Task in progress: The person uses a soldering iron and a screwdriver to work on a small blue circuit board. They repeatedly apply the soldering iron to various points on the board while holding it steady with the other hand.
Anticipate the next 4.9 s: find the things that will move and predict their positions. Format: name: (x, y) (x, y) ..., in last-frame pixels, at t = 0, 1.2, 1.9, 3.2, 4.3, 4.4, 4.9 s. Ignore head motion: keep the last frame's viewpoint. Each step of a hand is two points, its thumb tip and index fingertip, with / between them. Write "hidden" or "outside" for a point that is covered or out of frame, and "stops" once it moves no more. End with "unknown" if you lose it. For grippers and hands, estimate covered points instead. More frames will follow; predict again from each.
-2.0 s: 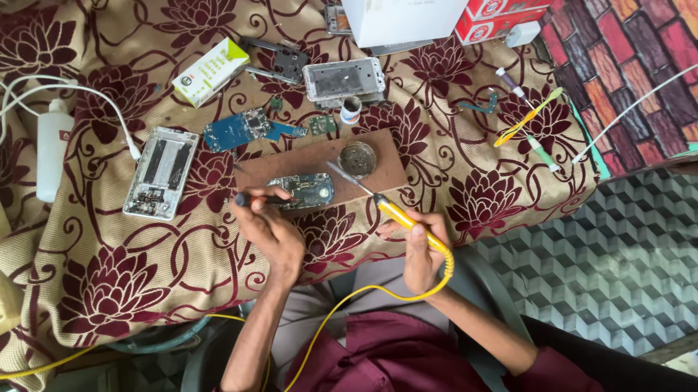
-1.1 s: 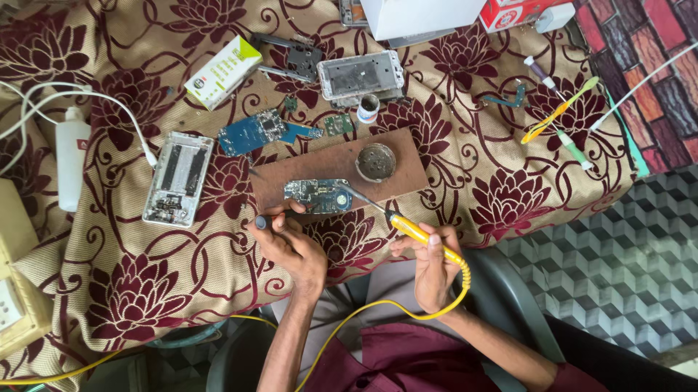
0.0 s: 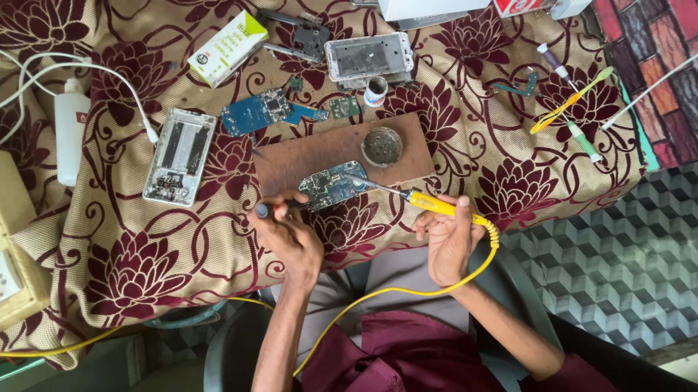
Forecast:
yellow soldering iron: (420, 200) (422, 200) (409, 203) (402, 206) (399, 203) (398, 202) (407, 198)
orange screwdriver with gray cap: (275, 207) (272, 215) (276, 197) (290, 192) (302, 193) (301, 195) (287, 193)
left hand: (280, 208)/(281, 205) (272, 209)/(278, 208) (274, 198)/(280, 192) (291, 193)/(295, 191) (300, 196)/(305, 195) (297, 196)/(307, 192) (287, 190)/(291, 186)
right hand: (467, 205)/(440, 199) (469, 205)/(442, 199) (451, 209)/(427, 203) (441, 214)/(421, 206) (432, 211)/(416, 206) (433, 212)/(417, 205) (446, 202)/(417, 208)

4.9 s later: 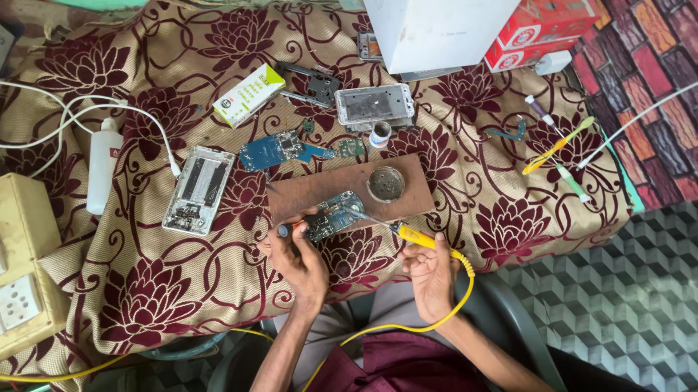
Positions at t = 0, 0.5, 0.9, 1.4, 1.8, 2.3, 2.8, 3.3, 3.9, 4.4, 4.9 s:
yellow soldering iron: (407, 233) (406, 231) (407, 231) (398, 239) (398, 240) (401, 235) (400, 236) (398, 235) (431, 218) (432, 213) (437, 203)
right hand: (443, 237)/(416, 242) (442, 234)/(415, 232) (441, 235)/(420, 234) (429, 246)/(418, 253) (429, 246)/(420, 256) (437, 243)/(421, 243) (435, 243)/(421, 244) (432, 243)/(418, 242) (472, 228)/(459, 227) (467, 213)/(457, 216) (470, 208)/(461, 212)

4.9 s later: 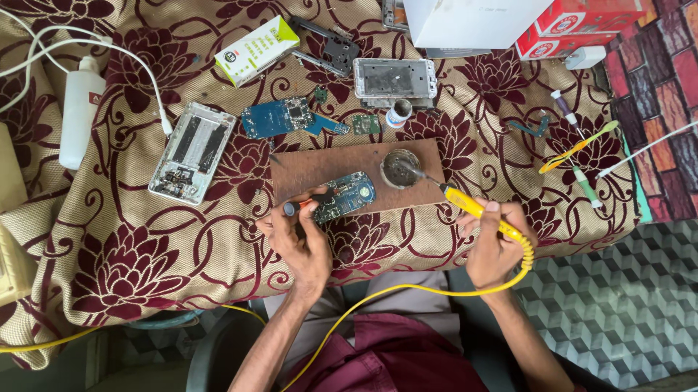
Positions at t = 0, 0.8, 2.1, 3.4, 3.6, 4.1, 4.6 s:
yellow soldering iron: (455, 196) (454, 199) (475, 198) (418, 220) (415, 221) (412, 225) (409, 228)
right hand: (491, 205)/(480, 208) (492, 203)/(482, 214) (515, 193)/(495, 203) (457, 229)/(439, 223) (454, 231)/(437, 227) (447, 239)/(434, 234) (445, 241)/(431, 240)

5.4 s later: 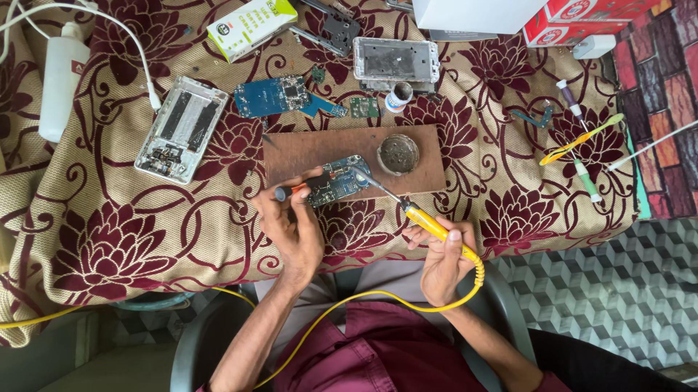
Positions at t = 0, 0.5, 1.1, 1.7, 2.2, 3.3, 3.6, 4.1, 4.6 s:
left hand: (299, 189)/(297, 186) (301, 189)/(293, 188) (306, 187)/(304, 185) (298, 189)/(296, 189) (301, 186)/(299, 187) (295, 189)/(289, 194) (288, 190)/(283, 192) stops

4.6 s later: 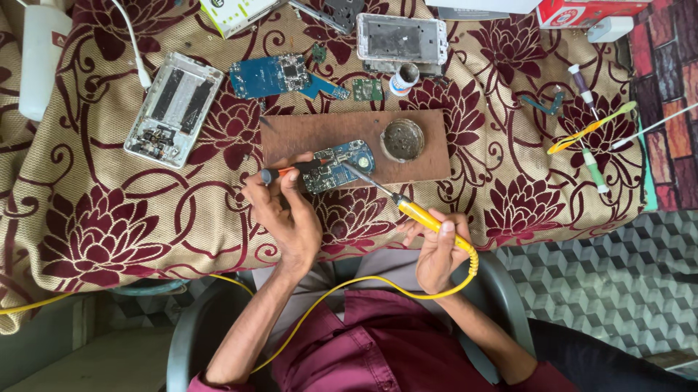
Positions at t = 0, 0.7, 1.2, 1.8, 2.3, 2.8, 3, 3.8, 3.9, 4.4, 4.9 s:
yellow soldering iron: (407, 207) (410, 204) (404, 205) (412, 205) (410, 205) (413, 205) (416, 203) (415, 204) (417, 206) (426, 209) (426, 207)
orange screwdriver with gray cap: (285, 171) (287, 172) (290, 174) (289, 176) (276, 179) (275, 179) (279, 178) (277, 181) (276, 184) (283, 196) (281, 196)
left hand: (287, 173)/(282, 174) (289, 174)/(284, 175) (293, 175)/(288, 177) (292, 177)/(286, 179) (281, 179)/(275, 180) (279, 178)/(272, 177) (281, 178)/(276, 179) (282, 180)/(276, 183) (282, 180)/(274, 185) (285, 194)/(280, 195) (285, 195)/(279, 193)
right hand: (449, 225)/(432, 215) (453, 226)/(434, 214) (443, 224)/(428, 214) (454, 220)/(435, 211) (452, 222)/(433, 211) (457, 221)/(435, 209) (460, 219)/(438, 208) (457, 219)/(436, 211) (461, 220)/(439, 211) (471, 223)/(448, 216) (473, 221)/(450, 215)

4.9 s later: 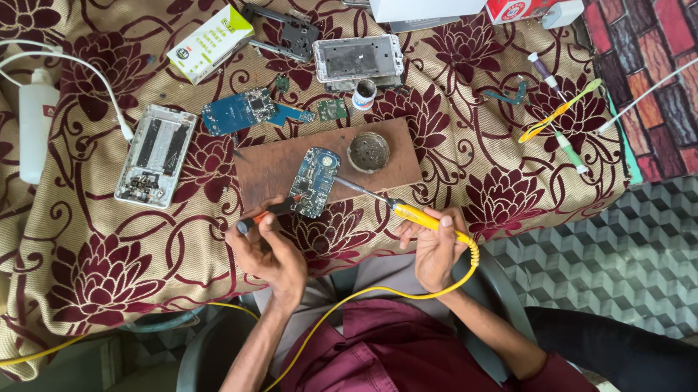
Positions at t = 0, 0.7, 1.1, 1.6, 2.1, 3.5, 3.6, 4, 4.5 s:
yellow soldering iron: (402, 211) (400, 213) (392, 214) (386, 214) (384, 213) (391, 208) stops
orange screwdriver with gray cap: (260, 218) (240, 193) (246, 198) (252, 204) (257, 203) stops
left hand: (263, 217)/(257, 215) (241, 189)/(239, 190) (251, 194)/(247, 194) (255, 201)/(252, 203) (263, 198)/(260, 194) stops
right hand: (448, 219)/(426, 216) (445, 222)/(425, 218) (434, 223)/(417, 217) (426, 224)/(410, 219) (422, 225)/(407, 220) (431, 219)/(414, 213) (430, 218)/(414, 215) (435, 217)/(416, 211) (430, 215)/(412, 211)

